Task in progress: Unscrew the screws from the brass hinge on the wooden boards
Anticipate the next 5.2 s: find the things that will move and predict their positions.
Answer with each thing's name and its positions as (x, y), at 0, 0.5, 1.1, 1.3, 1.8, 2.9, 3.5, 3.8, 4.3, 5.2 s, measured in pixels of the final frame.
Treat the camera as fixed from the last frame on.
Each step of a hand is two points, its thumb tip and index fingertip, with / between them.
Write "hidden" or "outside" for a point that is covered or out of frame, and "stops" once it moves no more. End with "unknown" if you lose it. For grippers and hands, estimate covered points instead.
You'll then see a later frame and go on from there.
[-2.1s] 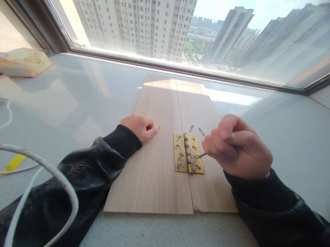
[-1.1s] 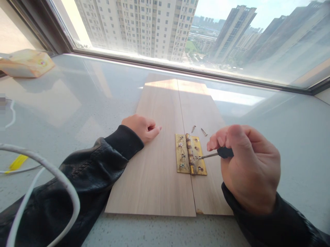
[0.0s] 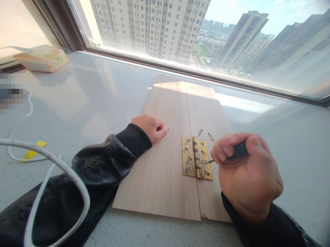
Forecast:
black-handled screwdriver: (230, 153) (238, 157) (227, 153) (230, 152) (230, 155) (241, 155) (245, 158) (236, 156) (247, 159) (255, 164)
small metal screw: (203, 163) (205, 163) (204, 162) (205, 162) (206, 162) (208, 163) stops
right hand: (248, 137)/(232, 146) (249, 153)/(244, 159) (241, 148)/(232, 142) (253, 147)/(230, 142) (250, 148)/(232, 147) (253, 142)/(248, 145) (259, 147)/(254, 165) (246, 150)/(247, 148) (267, 150)/(257, 162) (275, 160)/(261, 172)

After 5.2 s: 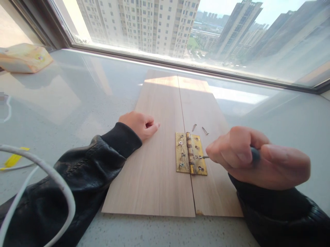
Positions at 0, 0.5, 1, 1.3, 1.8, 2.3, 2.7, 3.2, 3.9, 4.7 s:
black-handled screwdriver: (245, 156) (232, 156) (235, 154) (224, 151) (241, 154) (219, 151) (229, 147) (225, 149) (229, 149) (232, 149)
right hand: (264, 150)/(251, 164) (230, 151)/(234, 147) (244, 149)/(237, 153) (242, 144)/(235, 139) (254, 145)/(243, 163) (227, 151)/(227, 139) (258, 132)/(231, 143) (247, 150)/(234, 141) (262, 147)/(222, 151) (266, 136)/(225, 156)

